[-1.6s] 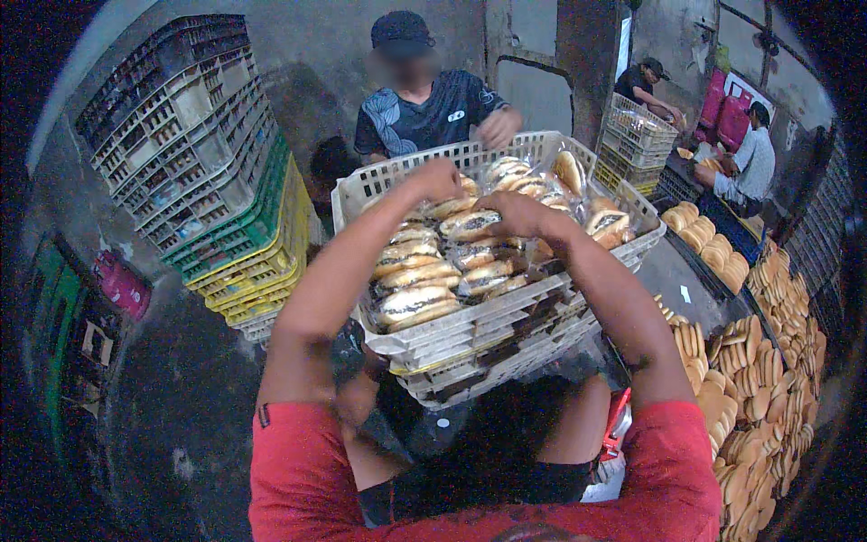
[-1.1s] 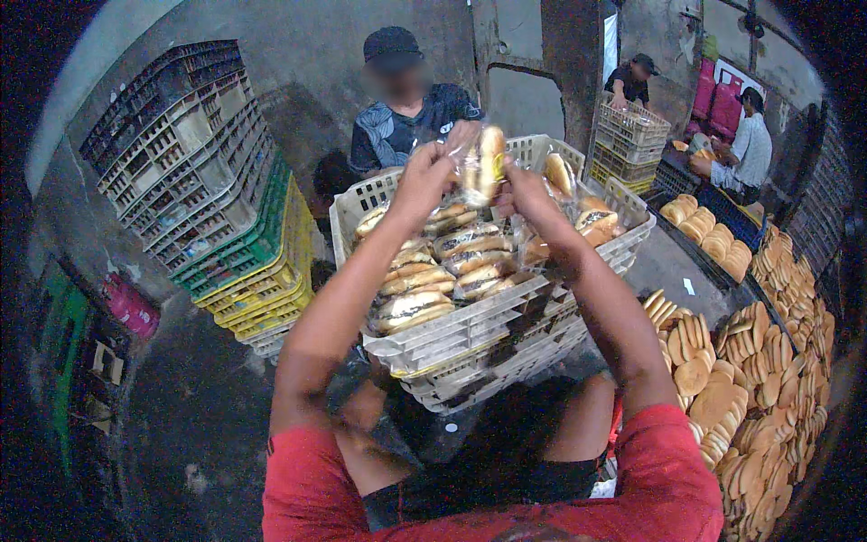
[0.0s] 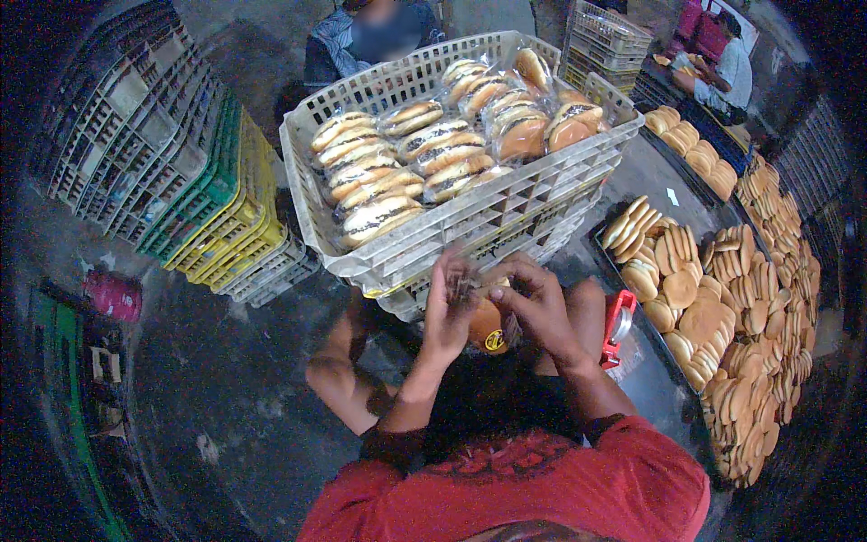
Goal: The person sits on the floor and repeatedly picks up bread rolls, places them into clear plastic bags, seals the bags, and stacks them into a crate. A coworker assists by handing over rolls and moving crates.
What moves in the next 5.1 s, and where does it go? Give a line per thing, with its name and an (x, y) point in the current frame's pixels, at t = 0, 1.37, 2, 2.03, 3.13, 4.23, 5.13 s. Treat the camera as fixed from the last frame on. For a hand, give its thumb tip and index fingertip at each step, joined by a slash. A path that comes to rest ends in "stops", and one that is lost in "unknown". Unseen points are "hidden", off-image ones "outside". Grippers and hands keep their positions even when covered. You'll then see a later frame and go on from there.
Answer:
bagged bread roll: (486, 322) (513, 340) (536, 339) (539, 340) (422, 68) (429, 137) (424, 127)
left hand: (477, 289)/(467, 260) (510, 308)/(506, 299) (529, 323)/(528, 314) (531, 325)/(531, 317) (349, 180)/(343, 159) (394, 190)/(384, 173) (386, 184)/(379, 170)
right hand: (499, 290)/(498, 284) (621, 329)/(626, 331) (590, 363)/(593, 364) (585, 358)/(589, 354) (455, 98)/(440, 56) (428, 138)/(399, 129) (586, 124)/(585, 107)

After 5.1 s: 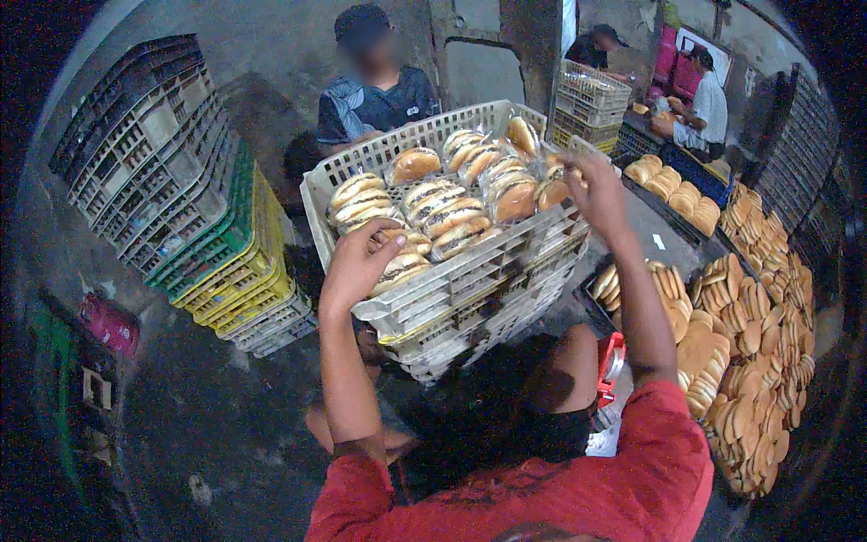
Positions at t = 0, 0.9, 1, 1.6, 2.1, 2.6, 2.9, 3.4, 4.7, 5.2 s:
white plastic crate of rolls: (454, 210) (454, 210) (454, 210) (454, 210) (454, 214) (441, 221) (440, 222) (446, 223) (181, 7) (181, 7)
left hand: (402, 240)/(395, 229) (380, 233)/(374, 222) (382, 253)/(375, 239) (428, 369)/(439, 361) (369, 349)/(364, 340) unknown
right hand: (569, 184)/(568, 168) (549, 197)/(550, 188) (535, 246)/(536, 239) (442, 422)/(431, 407) (594, 238)/(588, 239) (581, 233)/(577, 230) (579, 236)/(579, 229) (583, 234)/(580, 231) (473, 368)/(470, 365) (448, 280)/(443, 273)

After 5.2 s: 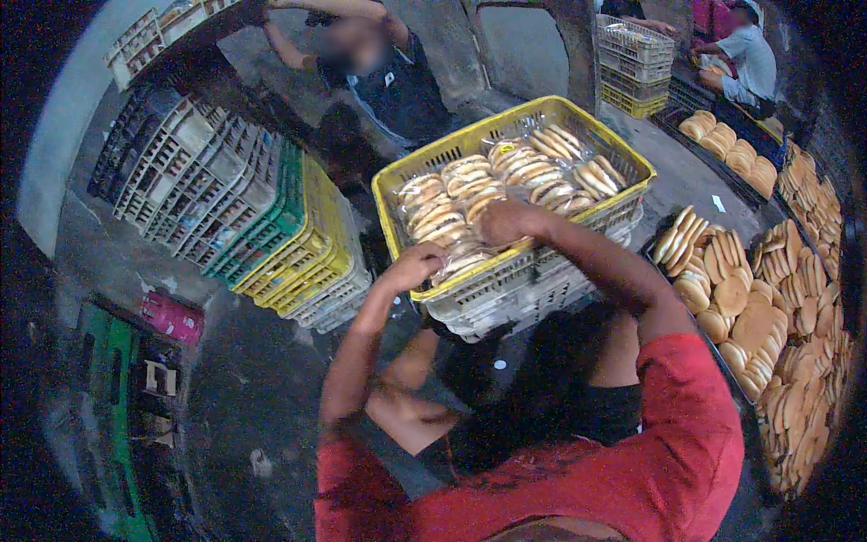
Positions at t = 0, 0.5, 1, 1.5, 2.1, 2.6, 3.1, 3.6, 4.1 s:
bagged bread roll: (461, 260) (485, 252) (545, 318) (513, 330) (517, 346) (522, 346) (542, 338) (581, 346) (579, 352)
left hand: (439, 261)/(441, 260) (420, 294)/(426, 276) (495, 328)/(488, 293) (490, 322)/(487, 299) (492, 312)/(494, 301) (506, 310)/(502, 301) (537, 318)/(534, 317) (575, 327)/(571, 315) (570, 337)/(568, 323)
right hand: (497, 246)/(493, 240) (501, 242)/(492, 250) (536, 279)/(530, 284) (524, 293)/(522, 296) (518, 316)/(517, 312) (526, 316)/(529, 313) (555, 321)/(555, 319) (674, 361)/(667, 367) (655, 381)/(658, 386)

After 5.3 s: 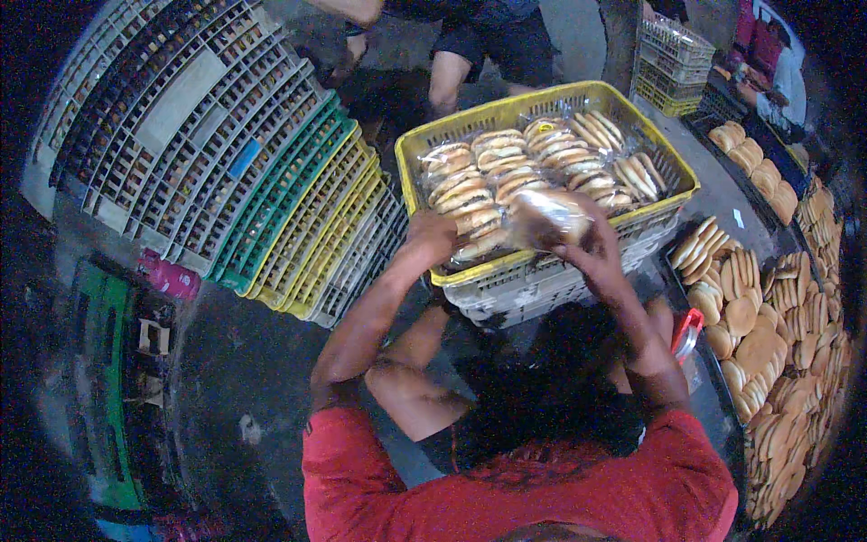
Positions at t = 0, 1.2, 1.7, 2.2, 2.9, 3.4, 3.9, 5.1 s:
bagged bread roll: (549, 217) (471, 227) stops
bagged bread roll: (477, 244) (523, 337) (564, 350) (512, 325) (528, 363) (539, 358) (548, 311) (565, 322)
left hand: (453, 240)/(445, 233) (517, 310)/(521, 300) (496, 319)/(514, 294) (489, 305)/(498, 281) (499, 304)/(511, 303) (529, 313)/(528, 309) (545, 289)/(544, 284) (561, 305)/(561, 292)
right hand: (552, 256)/(563, 202) (536, 301)/(538, 304) (550, 279)/(550, 297) (530, 282)/(533, 300) (524, 317)/(525, 319) (543, 315)/(544, 313) (561, 292)/(565, 296) (579, 318)/(584, 303)

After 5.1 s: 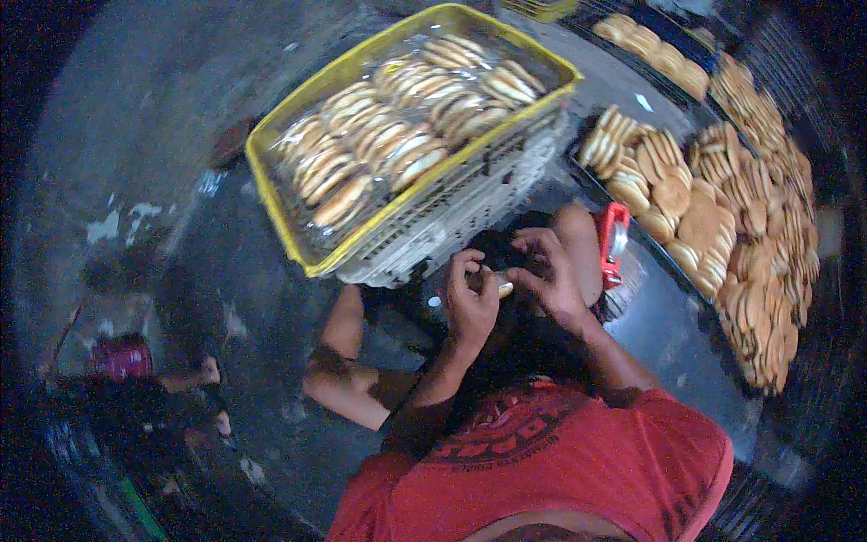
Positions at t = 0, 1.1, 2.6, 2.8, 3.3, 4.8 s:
bagged bread roll: (496, 286) (348, 209) (355, 217) stops
bagged bread roll: (331, 184) (331, 182) (432, 315) (456, 316) (454, 300) (532, 297)
left hand: (484, 270)/(478, 255) (349, 189)/(342, 172) (408, 273)/(401, 257) (424, 264)/(425, 260) (437, 270)/(425, 264) (521, 290)/(522, 277)
right hand: (510, 279)/(511, 258) (384, 208)/(345, 183) (430, 272)/(429, 264) (443, 264)/(449, 271) (460, 266)/(455, 261) (544, 293)/(546, 285)

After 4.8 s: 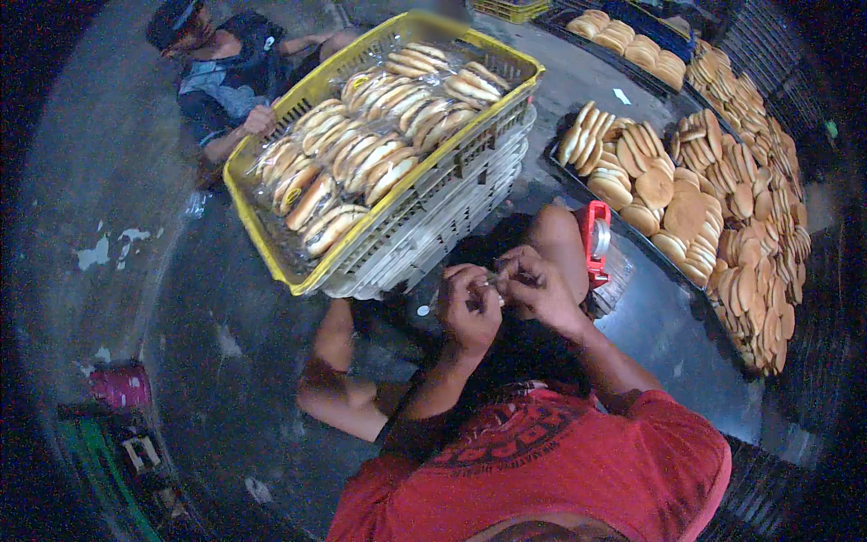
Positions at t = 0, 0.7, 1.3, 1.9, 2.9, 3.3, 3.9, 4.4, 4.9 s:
bagged bread roll: (490, 287) (414, 210) (319, 220) hidden (318, 215) stops
bagged bread roll: (310, 201) (310, 201) (321, 203) (287, 224) (414, 316) (444, 314) (434, 297) (458, 287) (484, 285)
left hand: (480, 282)/(478, 269) (406, 253)/(386, 220) (327, 203)/(322, 198) (266, 241)/(229, 220) (402, 297)/(381, 268) (403, 274)/(401, 266) (410, 267)/(403, 263) (447, 268)/(425, 247) (468, 266)/(451, 248)
right hand: (504, 284)/(506, 276) (430, 249)/(428, 201) (355, 207)/(326, 199) (292, 214)/(279, 196) (417, 271)/(412, 263) (419, 273)/(424, 278) (430, 257)/(431, 253) (597, 253)/(601, 263) (597, 299)/(601, 301)

